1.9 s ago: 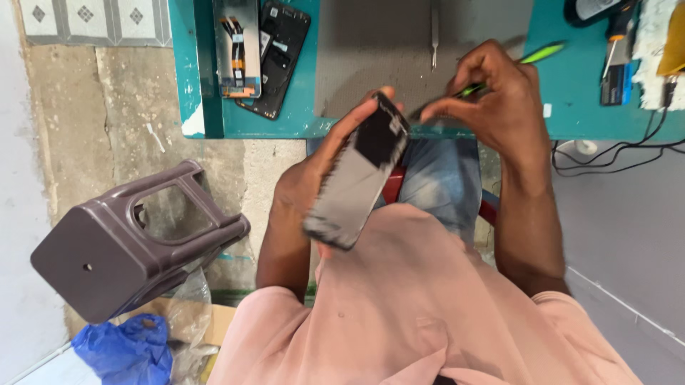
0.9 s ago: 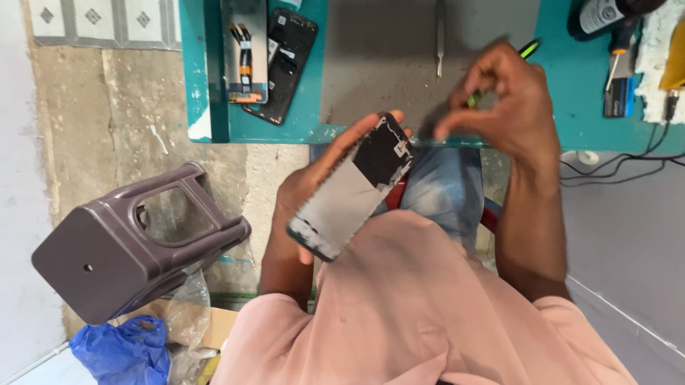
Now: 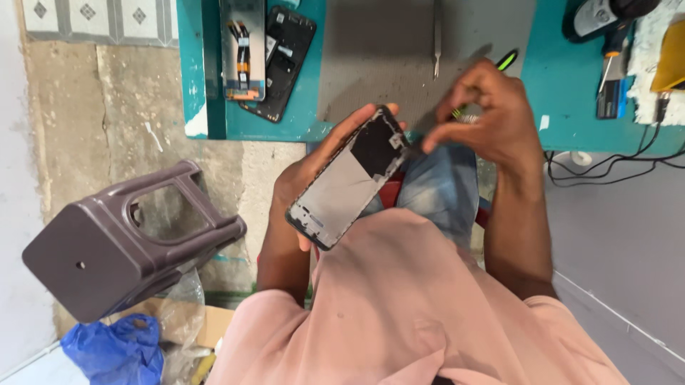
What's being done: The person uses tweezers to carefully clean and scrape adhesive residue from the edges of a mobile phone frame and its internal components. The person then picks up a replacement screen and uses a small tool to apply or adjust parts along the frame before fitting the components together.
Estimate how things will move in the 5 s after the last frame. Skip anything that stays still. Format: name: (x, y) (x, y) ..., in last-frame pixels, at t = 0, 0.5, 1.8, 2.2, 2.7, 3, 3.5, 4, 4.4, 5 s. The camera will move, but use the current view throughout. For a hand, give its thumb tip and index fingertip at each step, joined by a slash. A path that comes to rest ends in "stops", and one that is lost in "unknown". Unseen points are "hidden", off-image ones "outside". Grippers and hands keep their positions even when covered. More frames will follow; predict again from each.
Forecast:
phone frame with grey and black interior: (349, 178) (350, 184) (350, 180) (349, 178) (370, 162) (366, 162) (363, 168) (365, 161) (360, 153) (371, 150)
green and black toothbrush: (464, 105) (470, 103) (467, 110) (461, 102) (459, 99) (451, 110) (450, 114) (461, 123) (467, 100) (452, 113)
left hand: (303, 248)/(361, 122) (341, 175)/(367, 118) (320, 230)/(371, 114) (314, 260)/(378, 99) (347, 248)/(375, 102) (341, 246)/(370, 100) (340, 249)/(371, 102) (343, 246)/(368, 94) (344, 240)/(364, 88) (360, 239)/(372, 89)
right hand: (420, 127)/(458, 96) (425, 119)/(465, 91) (426, 133)/(451, 103) (424, 128)/(448, 100) (411, 119)/(441, 84) (405, 130)/(435, 93) (413, 128)/(439, 99) (417, 137)/(450, 104) (415, 120)/(451, 95) (402, 132)/(436, 107)

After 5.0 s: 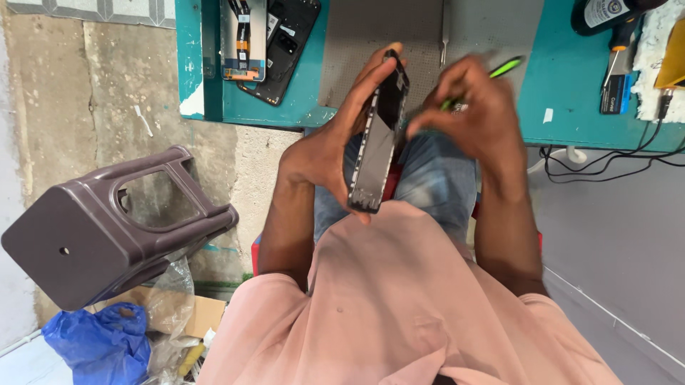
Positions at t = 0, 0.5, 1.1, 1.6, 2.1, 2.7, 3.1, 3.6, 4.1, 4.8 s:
phone frame with grey and black interior: (379, 133) (374, 135) (375, 136) (376, 139) (368, 146) (376, 155) (377, 149) (369, 152) (368, 155) (378, 157)
green and black toothbrush: (460, 98) (458, 123) (464, 121) (448, 111) (456, 138) (464, 120) (460, 122) (468, 128) (505, 179) (454, 151)
left hand: (363, 225)/(383, 68) (360, 226)/(376, 64) (363, 225)/(377, 66) (361, 228)/(378, 71) (353, 229)/(377, 71) (353, 240)/(390, 80) (364, 234)/(384, 79) (355, 234)/(376, 78) (350, 238)/(377, 79) (360, 241)/(393, 82)
right hand: (408, 117)/(445, 92) (414, 150)/(451, 113) (417, 148)/(451, 107) (404, 145)/(436, 115) (415, 166)/(450, 134) (410, 148)/(433, 128) (412, 146)/(442, 128) (420, 149)/(448, 124) (490, 262)/(495, 188) (406, 192)/(425, 171)

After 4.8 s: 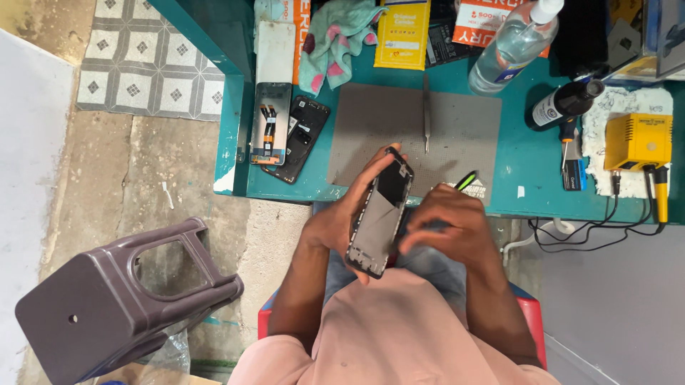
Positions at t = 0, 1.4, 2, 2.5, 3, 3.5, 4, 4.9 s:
green and black toothbrush: (439, 210) (464, 184) (459, 175) (445, 200) (454, 181) (459, 190) (467, 171) (478, 169)
right hand: (402, 243)/(416, 225) (414, 203)/(435, 190) (415, 187)/(432, 182) (411, 221)/(429, 203) (416, 192)/(435, 181) (419, 203)/(442, 187) (425, 177)/(447, 169) (430, 174)/(452, 167)

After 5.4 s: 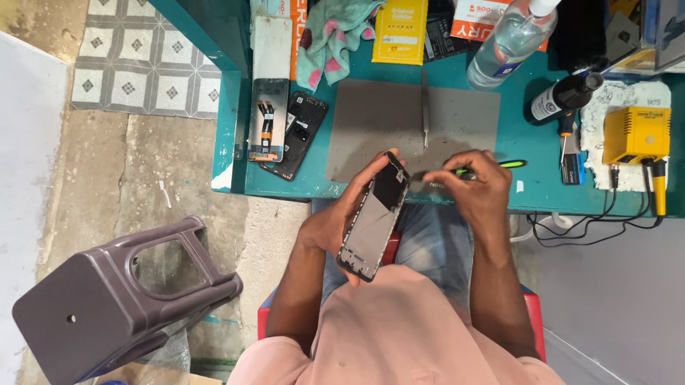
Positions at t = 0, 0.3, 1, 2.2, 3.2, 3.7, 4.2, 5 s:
phone frame with grey and black interior: (374, 217) (373, 215) (376, 217) (374, 202) (376, 204) (379, 203) (377, 204) (372, 200)
green and black toothbrush: (468, 171) (465, 179) (464, 196) (439, 213) (453, 204) (437, 210) (458, 199) (456, 200)
left hand: (352, 287)/(383, 159) (350, 286)/(382, 157) (355, 287)/(382, 158) (364, 272)/(374, 144) (365, 274)/(377, 147) (368, 273)/(380, 147) (370, 271)/(379, 146) (367, 268)/(371, 144)
right hand: (428, 173)/(450, 168) (436, 183)/(453, 175) (418, 212)/(442, 200) (406, 238)/(425, 219) (416, 220)/(434, 206) (400, 231)/(418, 215) (415, 212)/(435, 202) (430, 204)/(435, 194)

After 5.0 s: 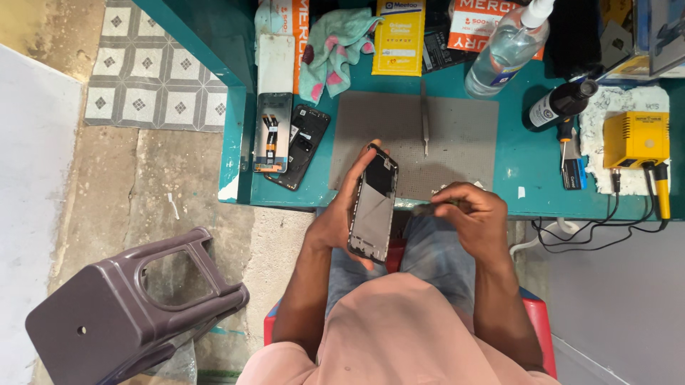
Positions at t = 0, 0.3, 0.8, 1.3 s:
green and black toothbrush: (455, 203) (480, 246) (451, 223) (446, 207)
right hand: (430, 208)/(435, 198) (484, 254)/(467, 244) (419, 222)/(405, 204) (424, 213)/(421, 198)

